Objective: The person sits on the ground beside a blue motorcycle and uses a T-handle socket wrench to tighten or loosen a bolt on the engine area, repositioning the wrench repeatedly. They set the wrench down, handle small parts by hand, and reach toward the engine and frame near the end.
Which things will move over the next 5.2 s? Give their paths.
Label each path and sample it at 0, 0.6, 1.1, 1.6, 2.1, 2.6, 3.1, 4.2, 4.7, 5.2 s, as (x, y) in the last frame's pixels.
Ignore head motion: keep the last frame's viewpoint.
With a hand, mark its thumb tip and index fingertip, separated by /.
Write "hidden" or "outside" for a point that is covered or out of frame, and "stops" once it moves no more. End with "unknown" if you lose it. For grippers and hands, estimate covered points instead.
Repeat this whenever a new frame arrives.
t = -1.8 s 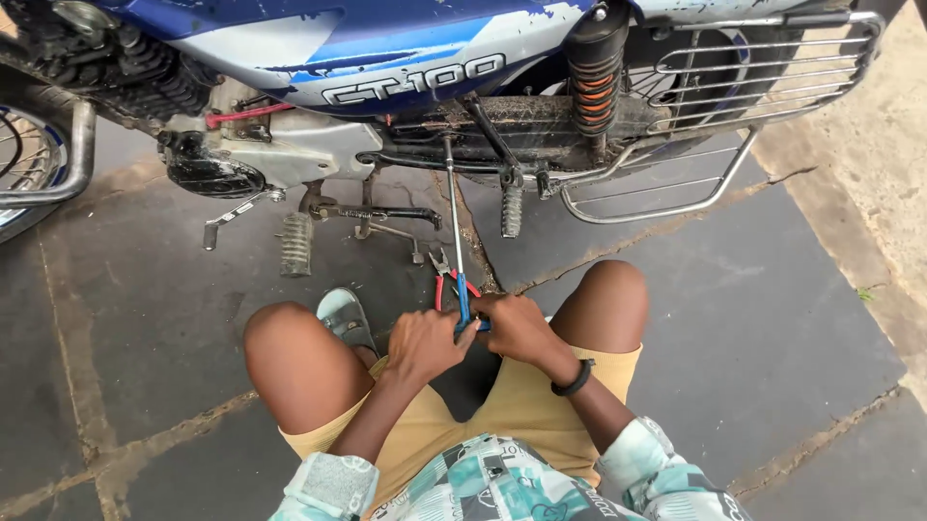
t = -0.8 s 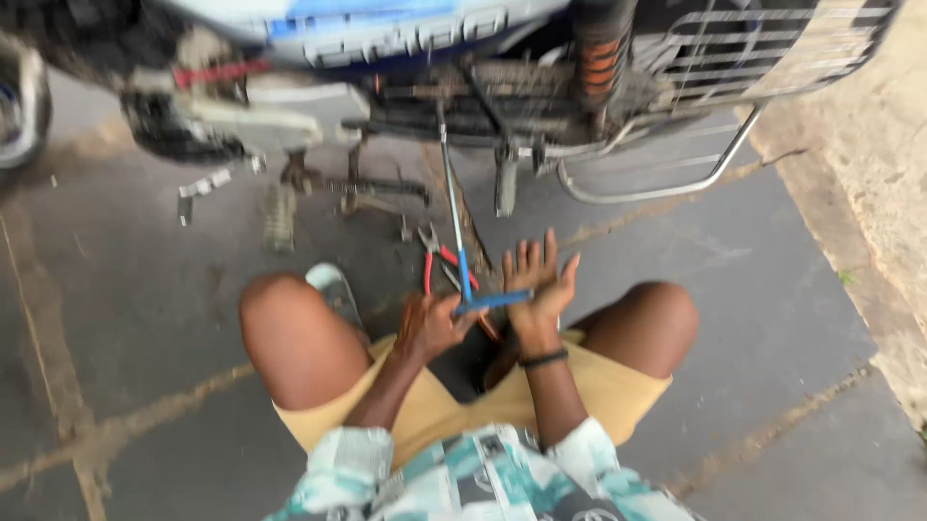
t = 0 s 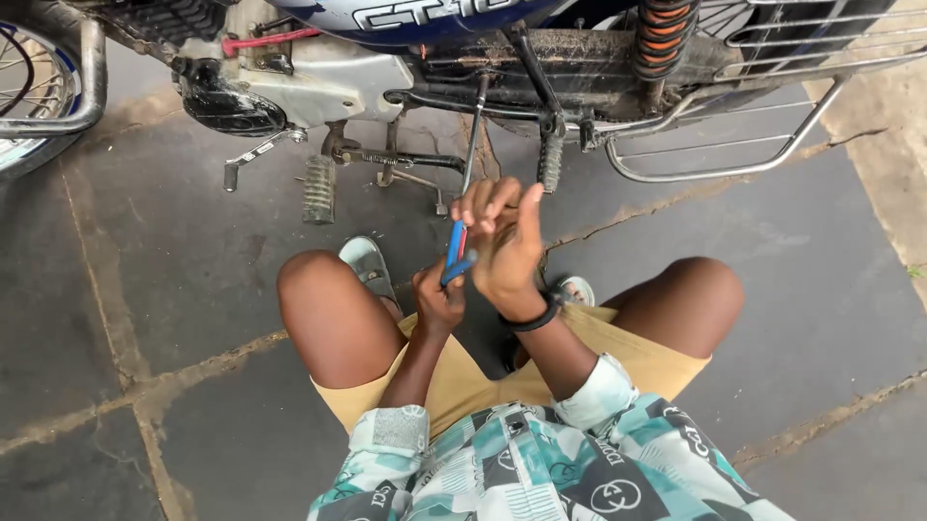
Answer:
blue T-handle socket wrench: (463, 203) (420, 197) (493, 215) (487, 215) (489, 209) (494, 211) (486, 202) (495, 215) stops
left hand: (462, 270)/(463, 263) (400, 248)/(422, 276) (517, 284)/(489, 255) (488, 291)/(490, 273) (495, 201)/(495, 196) (489, 171)/(502, 186) (479, 170)/(492, 187) (498, 181)/(506, 194) stops
right hand: (546, 186)/(500, 218) (437, 181)/(398, 164) (515, 280)/(511, 237) (490, 267)/(496, 243) (489, 262)/(500, 244) (511, 242)/(511, 241) (492, 241)/(489, 233) (515, 251)/(513, 240) (514, 250)/(509, 241) (513, 250)/(505, 243)

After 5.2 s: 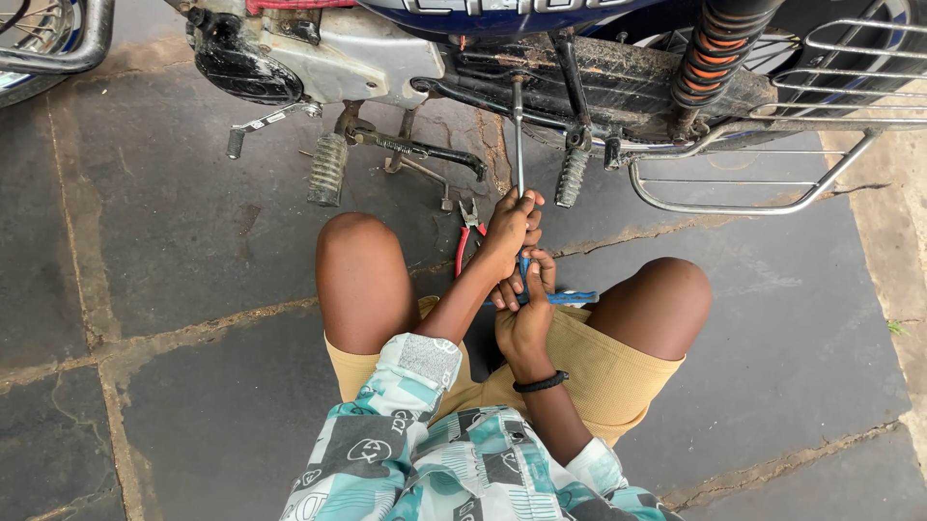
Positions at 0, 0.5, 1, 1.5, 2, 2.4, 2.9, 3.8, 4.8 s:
left hand: (529, 193)/(539, 204) (528, 192)/(538, 203) (529, 195)/(537, 206) (527, 197)/(533, 207) (528, 193)/(536, 203) (529, 190)/(536, 202) (526, 187)/(537, 198) (551, 175)/(539, 159) (567, 259)/(536, 290)
right hand: (537, 264)/(529, 256) (537, 264)/(528, 254) (525, 266)/(518, 256) (531, 266)/(526, 256) (532, 263)/(527, 253) (528, 261)/(521, 255) (522, 258)/(512, 255) (532, 256)/(525, 255) (511, 277)/(524, 281)

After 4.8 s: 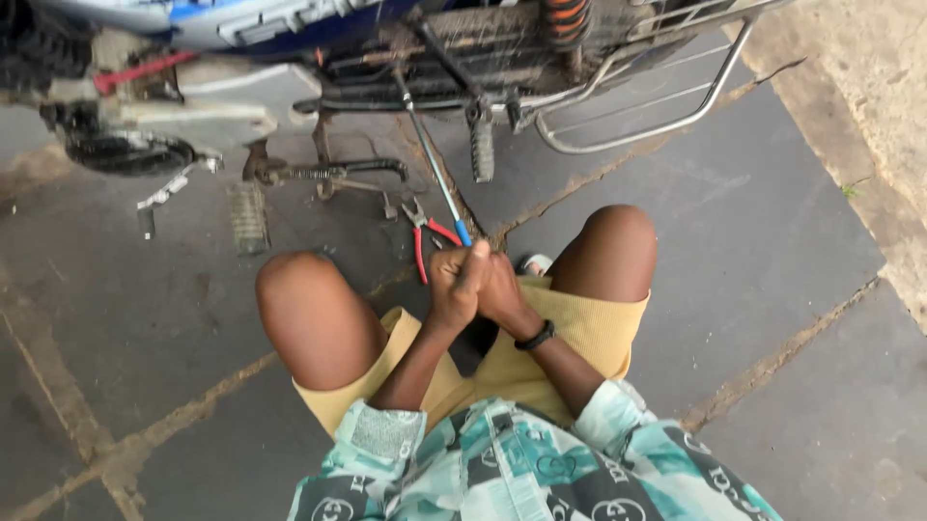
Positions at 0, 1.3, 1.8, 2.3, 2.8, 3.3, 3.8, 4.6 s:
blue T-handle socket wrench: (453, 210) (660, 277) (619, 194) (618, 191) (613, 190) (613, 191) (607, 189) (599, 191)
left hand: (483, 248)/(468, 285) (362, 163)/(370, 162) (354, 174)/(359, 173) (354, 177)/(359, 174) (355, 180)/(359, 177) (350, 182)/(353, 178) (358, 188)/(360, 182) (387, 176)/(389, 173)
right hand: (458, 275)/(472, 275) (687, 316)/(680, 310) (649, 225)/(636, 220) (645, 223)/(636, 217) (636, 224)/(633, 218) (636, 222)/(633, 217) (631, 218)/(619, 215) (629, 217)/(610, 220)

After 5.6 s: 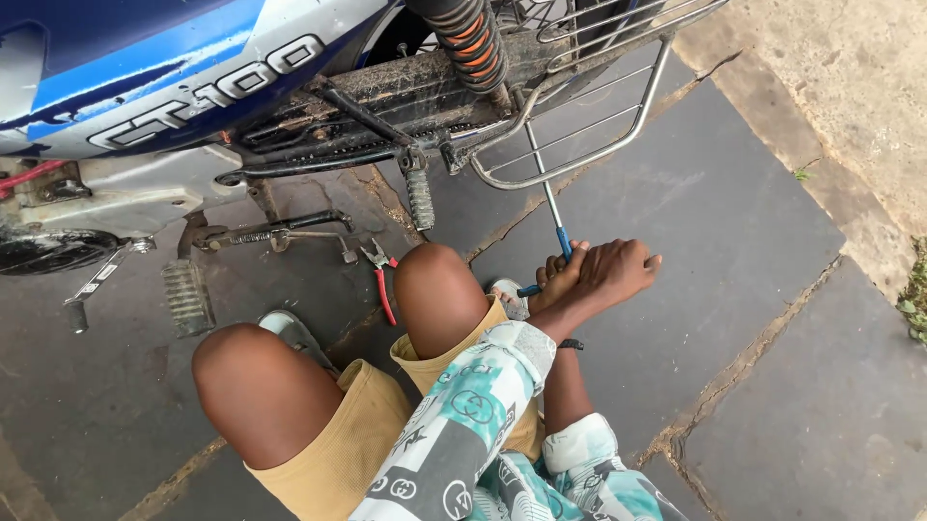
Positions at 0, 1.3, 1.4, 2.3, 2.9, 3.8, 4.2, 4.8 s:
blue T-handle socket wrench: (556, 217) (563, 217) (567, 211) (570, 211) (566, 200) (569, 221) (569, 217) (563, 215)
left hand: (658, 262)/(627, 278) (643, 267)/(641, 257) (585, 248)/(576, 225) (597, 275)/(563, 293) (594, 276)/(570, 284) (592, 285)/(564, 298) (584, 285)/(562, 294) (584, 282)/(561, 289)
right hand: (585, 248)/(571, 247) (601, 242)/(588, 238) (606, 240)/(593, 233) (663, 219)/(667, 202) (648, 213)/(650, 197) (691, 161)/(681, 153) (622, 188)/(624, 192) (600, 265)/(583, 241)

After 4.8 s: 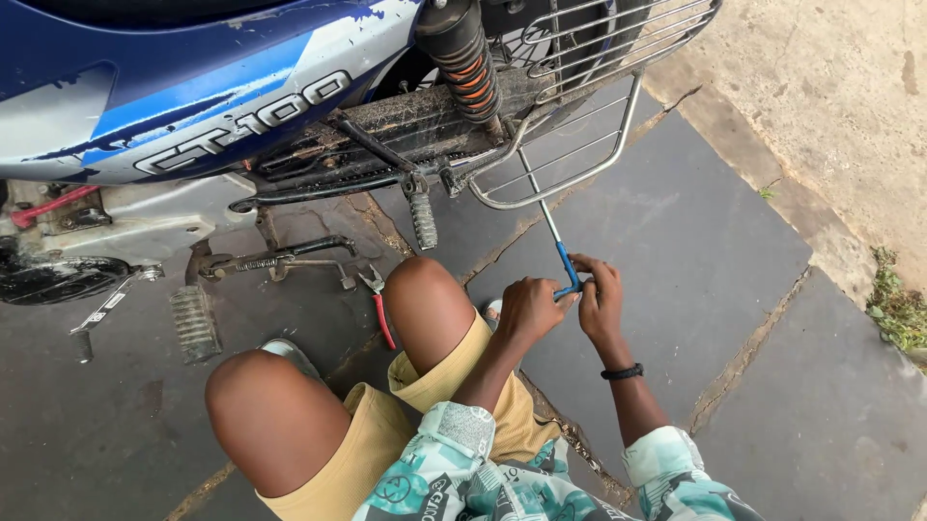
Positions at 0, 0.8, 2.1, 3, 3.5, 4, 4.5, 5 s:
blue T-handle socket wrench: (555, 234) (560, 251) (540, 266) (550, 139) (553, 142) (556, 138) (555, 148) (554, 154)
left hand: (576, 298)/(554, 305) (584, 297)/(563, 304) (575, 280)/(559, 290) (516, 253)/(535, 267) (526, 258)/(542, 272) (535, 259)/(548, 275) (532, 262)/(543, 276) (532, 268)/(532, 282)
right hand: (591, 281)/(574, 258) (546, 291)/(550, 267) (567, 309)/(562, 297) (563, 170)/(554, 163) (564, 168)/(555, 160) (570, 162)/(562, 151) (572, 173)/(564, 162) (555, 180)/(547, 168)

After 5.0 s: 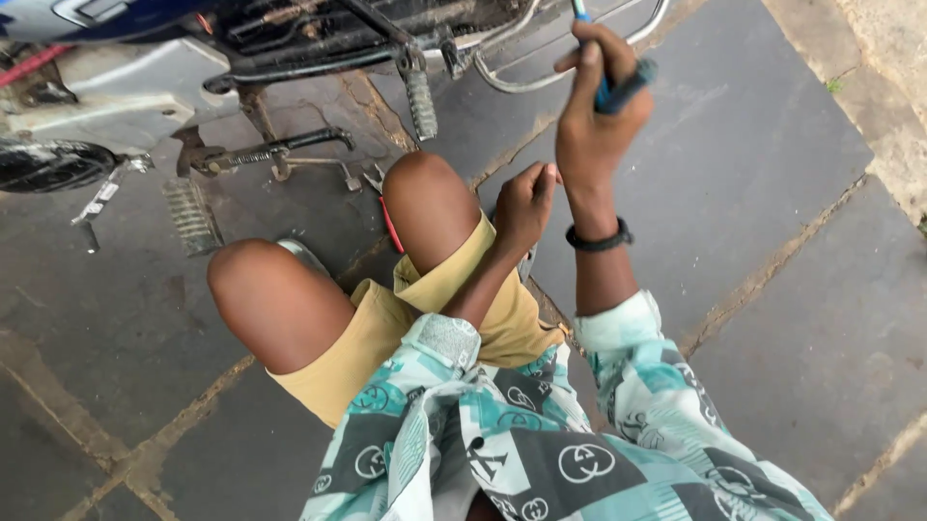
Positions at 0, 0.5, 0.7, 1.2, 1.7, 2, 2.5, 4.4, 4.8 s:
blue T-handle socket wrench: (582, 17) outside outside outside (525, 133) (430, 80) (424, 60) (493, 210) (444, 208)
left hand: (549, 176)/(549, 193) (556, 177)/(563, 192) (556, 171)/(562, 187) (581, 205)/(573, 203) (540, 188)/(548, 182) (555, 190)/(573, 195) (605, 220)/(607, 222) (673, 324)/(699, 303) (609, 364)/(640, 316)
right hand: (582, 56)/(572, 39) (615, 17)/(604, 0) (612, 17)/outside (573, 11)/outside (548, 186)/(537, 167) (453, 134)/(440, 116) (431, 107)/(410, 82) (533, 243)/(514, 233) (472, 243)/(459, 229)

